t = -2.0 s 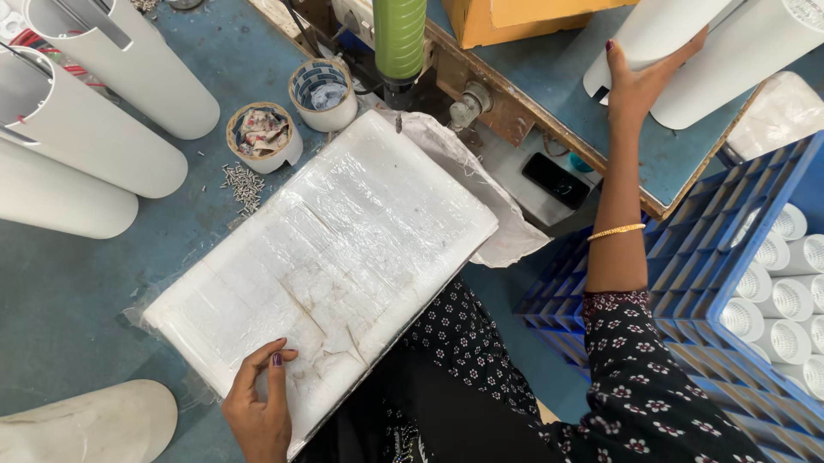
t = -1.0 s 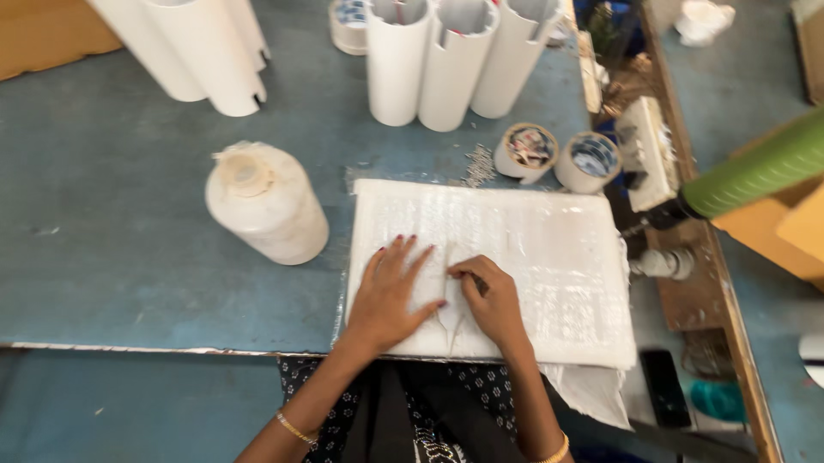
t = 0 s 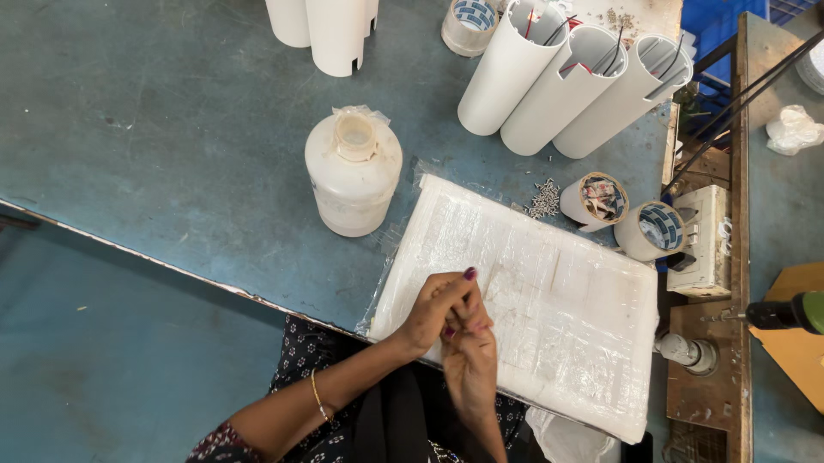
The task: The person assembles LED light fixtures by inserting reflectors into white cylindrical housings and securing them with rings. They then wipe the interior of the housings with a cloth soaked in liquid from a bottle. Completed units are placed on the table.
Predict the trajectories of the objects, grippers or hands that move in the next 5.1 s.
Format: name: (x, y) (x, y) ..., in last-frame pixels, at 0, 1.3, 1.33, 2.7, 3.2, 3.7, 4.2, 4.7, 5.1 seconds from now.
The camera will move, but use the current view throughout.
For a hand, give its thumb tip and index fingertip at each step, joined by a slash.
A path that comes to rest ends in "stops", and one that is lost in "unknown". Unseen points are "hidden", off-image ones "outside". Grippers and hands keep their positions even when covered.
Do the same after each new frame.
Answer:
white cylindrical LED housing: (509, 69) (443, 302) (441, 304) (482, 292) (484, 272) stops
floral cloth rag: (601, 198) (601, 198) (601, 198) (739, 369) (547, 384) (473, 397) (392, 373) (338, 290) (344, 280)
left hand: (469, 279)/(470, 307) (443, 334)/(372, 245) (445, 333)/(373, 241) (495, 375)/(482, 287) (505, 357)/(512, 339) (493, 382)/(495, 366) (359, 308)/(380, 304) (310, 263)/(332, 269) (347, 243)/(356, 237)
right hand: (457, 330)/(454, 306) (526, 272)/(510, 265) (521, 276)/(505, 270) (818, 355)/(800, 342) (669, 427)/(638, 395) (514, 434)/(520, 406) (448, 397)/(418, 373) (332, 285)/(321, 267) (321, 226)/(315, 198)

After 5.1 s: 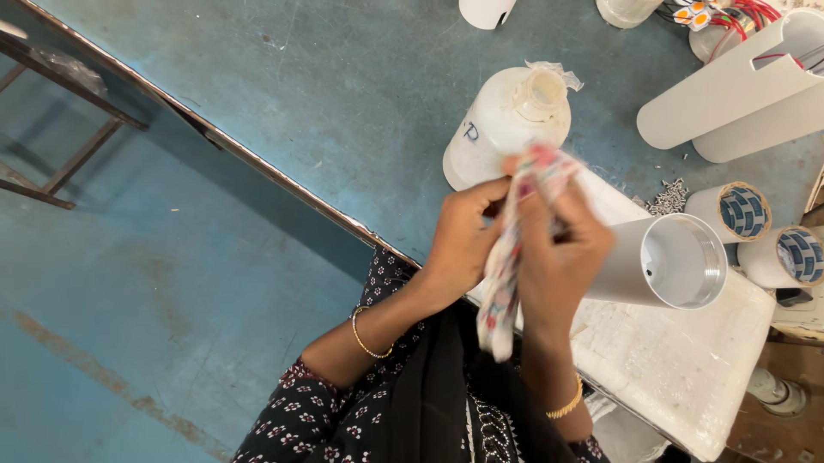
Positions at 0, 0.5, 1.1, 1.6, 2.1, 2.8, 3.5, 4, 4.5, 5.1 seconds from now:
white cylindrical LED housing: (648, 262) (648, 262) (648, 262) (648, 262) (648, 262) (646, 336) (654, 329) (660, 327) (652, 314) (650, 314)
white plastic bottle: (507, 127) (513, 121) (459, 169) (472, 172) (482, 126) (486, 119) stops
floral cloth rag: (515, 244) (538, 190) (530, 245) (538, 256) outside (717, 374) (695, 341) (681, 325) (669, 315) (676, 302)
left hand: (525, 210)/(528, 205) (527, 170)/(480, 79) (462, 202)/(490, 125) (472, 213)/(491, 122) (495, 177)/(445, 111) (619, 388)/(697, 281) (632, 387)/(711, 268) (633, 381)/(733, 265) (627, 359)/(725, 247) (628, 360)/(717, 251)
right hand: (529, 189)/(527, 160) (542, 118)/(549, 80) (535, 210)/(527, 180) (542, 236)/(531, 226) outside (696, 376)/(681, 349) (637, 393)/(655, 348) (698, 377)/(670, 345) (708, 346)/(663, 325) (715, 344)/(668, 323)

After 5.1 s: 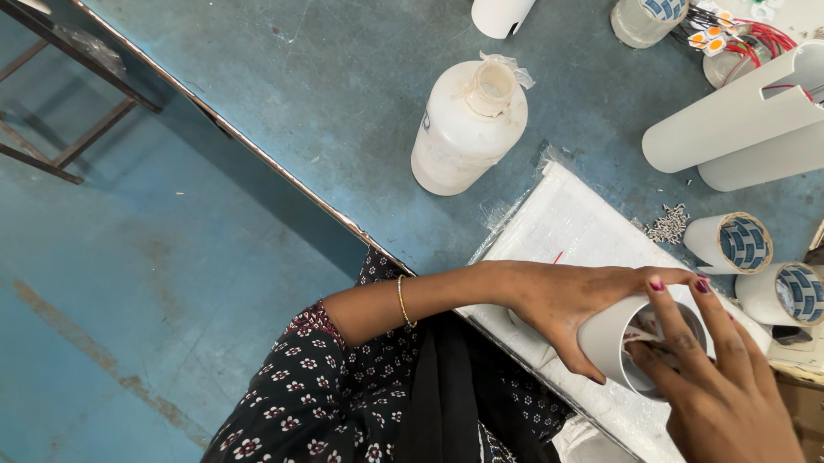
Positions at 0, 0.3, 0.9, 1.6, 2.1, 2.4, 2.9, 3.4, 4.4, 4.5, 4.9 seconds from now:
white cylindrical LED housing: (618, 338) (617, 339) (619, 340) (597, 330) (622, 321) (611, 308) (601, 326) (595, 311) (599, 310) (596, 306) (591, 306)
floral cloth rag: (648, 329) (649, 332) (643, 331) (640, 330) (648, 312) (638, 307) (627, 317) (627, 308) (633, 295) (629, 294) (616, 295)
left hand: (591, 383)/(687, 281) (590, 386)/(691, 280) (601, 383)/(687, 267) (574, 362)/(672, 213) (607, 358)/(668, 267) (611, 358)/(632, 263) (572, 364)/(679, 252) (598, 362)/(624, 254) (576, 351)/(665, 230) (580, 351)/(652, 229) (597, 353)/(599, 251)
right hand: (685, 376)/(639, 349) (677, 390)/(634, 357) (688, 380)/(643, 344) (665, 396)/(621, 345) (687, 373)/(645, 332) (666, 367)/(624, 322) (655, 366)/(619, 331) (642, 366)/(614, 323) (660, 331)/(625, 304) (650, 332)/(620, 305) (634, 339)/(605, 311)

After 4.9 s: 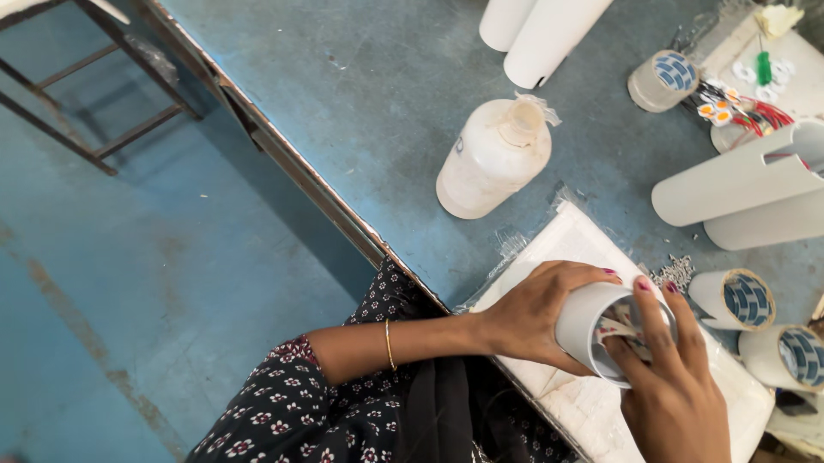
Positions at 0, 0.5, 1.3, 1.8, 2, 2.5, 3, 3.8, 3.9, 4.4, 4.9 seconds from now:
white cylindrical LED housing: (596, 328) (592, 340) (561, 348) (562, 350) (562, 347) (561, 352) (563, 354) (564, 360) (565, 359) (564, 365) (592, 381)
floral cloth rag: (619, 327) (611, 341) (632, 419) (654, 443) (649, 432) (588, 377) (605, 397) (597, 399) (603, 403) (582, 394) (600, 392)
left hand: (598, 380)/(607, 277) (563, 387)/(659, 277) (560, 401)/(588, 309) (556, 406)/(587, 307) (558, 405)/(588, 305) (566, 414)/(590, 324) (571, 421)/(603, 343) (567, 425)/(603, 349) (574, 424)/(606, 351) (555, 421)/(607, 330) (534, 389)/(711, 363)
right hand: (634, 372)/(608, 341) (639, 387)/(605, 354) (623, 459)/(620, 392) outside/(649, 410) (655, 451)/(648, 400) (581, 404)/(580, 382) (583, 420)/(583, 394) (582, 418)/(581, 391) (583, 417)/(586, 396) (573, 423)/(569, 396) (608, 438)/(601, 407)

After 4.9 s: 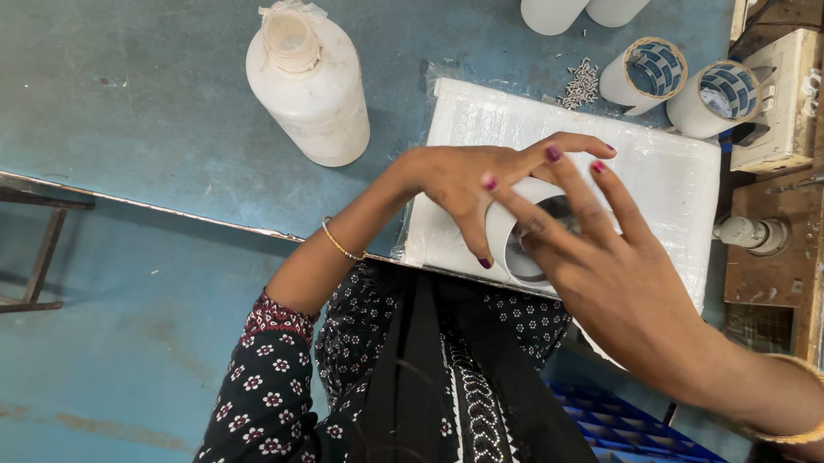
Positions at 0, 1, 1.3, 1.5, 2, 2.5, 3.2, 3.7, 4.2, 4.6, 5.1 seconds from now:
white cylindrical LED housing: (521, 231) (523, 111) outside outside (480, 37) stops
white cylindrical LED housing: (554, 15) (554, 15) (554, 15) (554, 15) outside (644, 8) (550, 204) (544, 217) (568, 253) (575, 245) (577, 243)
floral cloth rag: (538, 235) (659, 256) (628, 243) (629, 239) (626, 247) (619, 251) (617, 150) (622, 165) (592, 251) (586, 246) (581, 251)
left hand: (481, 269)/(606, 149) (512, 170)/(534, 8) outside outside outside (670, 22)/(651, 7) (477, 189)/(474, 177) (545, 263)/(534, 157) (547, 304)/(594, 198) (550, 295)/(601, 191) (539, 287)/(625, 196)
right hand: (562, 271)/(546, 247) (687, 220)/(681, 218) (667, 210)/(643, 213) (660, 204)/(639, 203) (660, 209)/(639, 206) (659, 213)/(639, 210) (633, 153)/(614, 140) (622, 177)/(615, 158) (589, 277)/(585, 258) (555, 321)/(574, 260) (605, 296)/(583, 251)

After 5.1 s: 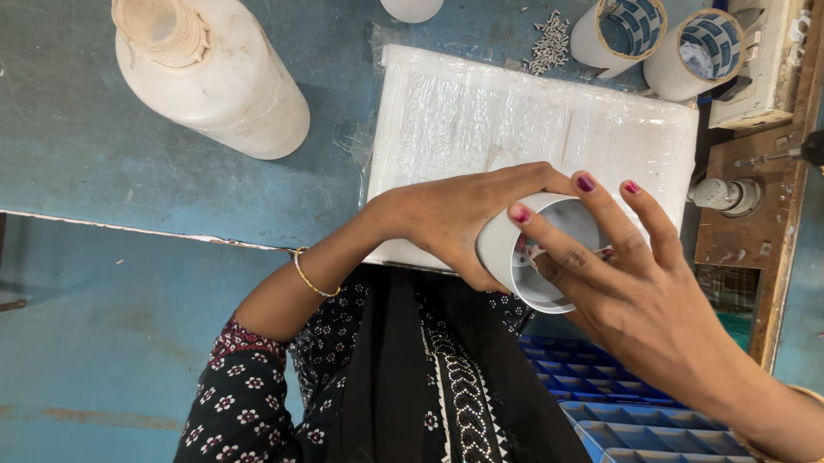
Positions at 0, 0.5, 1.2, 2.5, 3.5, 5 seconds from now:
white cylindrical LED housing: (532, 250) (538, 240) (539, 238) (521, 260) (523, 241) (495, 272)
floral cloth rag: (538, 253) (565, 231) (558, 237) (553, 260) (549, 233) (571, 291)
left hand: (494, 295)/(583, 195) (492, 290)/(576, 195) (503, 290)/(576, 184) (519, 328)/(541, 206) (517, 299)/(533, 157) (488, 330)/(487, 210)
right hand: (563, 300)/(539, 253) (597, 304)/(575, 277) (565, 299)/(550, 241) (552, 320)/(538, 272) (565, 282)/(537, 249) (560, 325)/(570, 299)

